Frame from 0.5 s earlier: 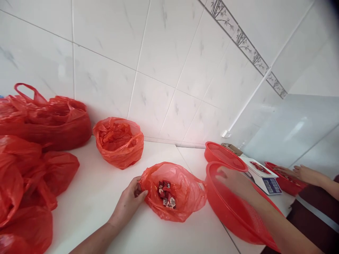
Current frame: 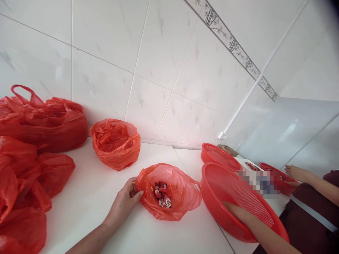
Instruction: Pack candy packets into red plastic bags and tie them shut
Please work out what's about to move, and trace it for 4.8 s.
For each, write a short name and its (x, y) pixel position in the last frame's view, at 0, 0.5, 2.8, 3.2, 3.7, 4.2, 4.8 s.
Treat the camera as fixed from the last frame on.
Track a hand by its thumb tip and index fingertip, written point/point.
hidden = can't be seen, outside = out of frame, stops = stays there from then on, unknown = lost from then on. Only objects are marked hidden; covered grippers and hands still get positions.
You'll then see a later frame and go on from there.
red plastic bag: (168, 190) (167, 192) (167, 192) (163, 191) (165, 183) (157, 187) (158, 199)
red candy packet with gold print: hidden (216, 180) (155, 188) (155, 188) hidden hidden hidden
left hand: (143, 190)/(143, 179) (142, 191)/(143, 181) (148, 178)/(149, 154) (136, 183)/(134, 166) (143, 145)/(139, 146) unknown

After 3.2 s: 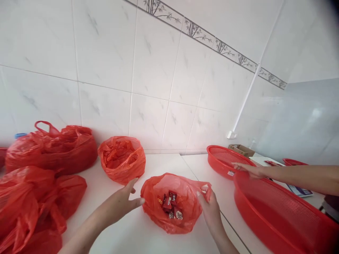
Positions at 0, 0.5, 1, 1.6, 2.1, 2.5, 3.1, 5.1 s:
red plastic bag: (172, 202) (167, 195) (159, 200) (157, 214) (164, 214) (163, 214) (162, 219) (134, 209)
left hand: (142, 197)/(140, 180) (139, 159)/(137, 160) unknown
right hand: (199, 189)/(202, 188) (208, 155)/(203, 157) (197, 154)/(195, 145) (173, 170)/(166, 178) (165, 169)/(164, 182) (179, 167)/(162, 182) (166, 182)/(160, 171) unknown

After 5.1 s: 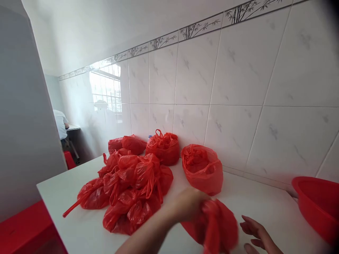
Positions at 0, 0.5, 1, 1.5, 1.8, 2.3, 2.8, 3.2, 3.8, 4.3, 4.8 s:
red plastic bag: hidden hidden hidden hidden hidden hidden hidden (219, 133) (266, 185) (312, 236) (283, 239)
red plastic bag: hidden hidden hidden hidden hidden hidden hidden (202, 130) (244, 215) (226, 191) (232, 187)
red bag stuffed with spare bags: (202, 169) (202, 169) (202, 169) (202, 169) (208, 171) (204, 171) (203, 174) (207, 174) stops

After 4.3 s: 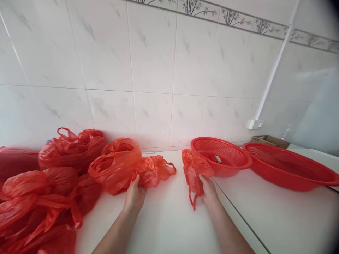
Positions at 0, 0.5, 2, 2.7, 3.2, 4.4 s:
red plastic bag: (195, 171) (183, 184) (175, 194) (168, 196) (161, 195) (174, 211)
left hand: (142, 173)/(142, 170) (173, 201)/(169, 177) (153, 184)/(155, 189) (186, 212)/(191, 213) (145, 199)/(145, 189) (147, 208)/(146, 191)
right hand: (198, 172)/(197, 171) (187, 177)/(184, 177) (207, 172)/(209, 170) (171, 201)/(166, 191) (181, 184)/(187, 195) (217, 172)/(223, 162)

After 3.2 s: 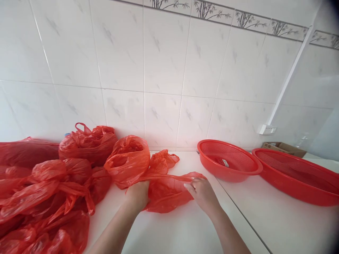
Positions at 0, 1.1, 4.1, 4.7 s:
red plastic bag: (167, 192) (180, 209) (151, 245) outside
left hand: (151, 194)/(152, 185) (154, 203)/(154, 187) (140, 197)/(139, 200) (141, 200)/(140, 205)
right hand: (187, 184)/(192, 195) (224, 175)/(231, 166) unknown

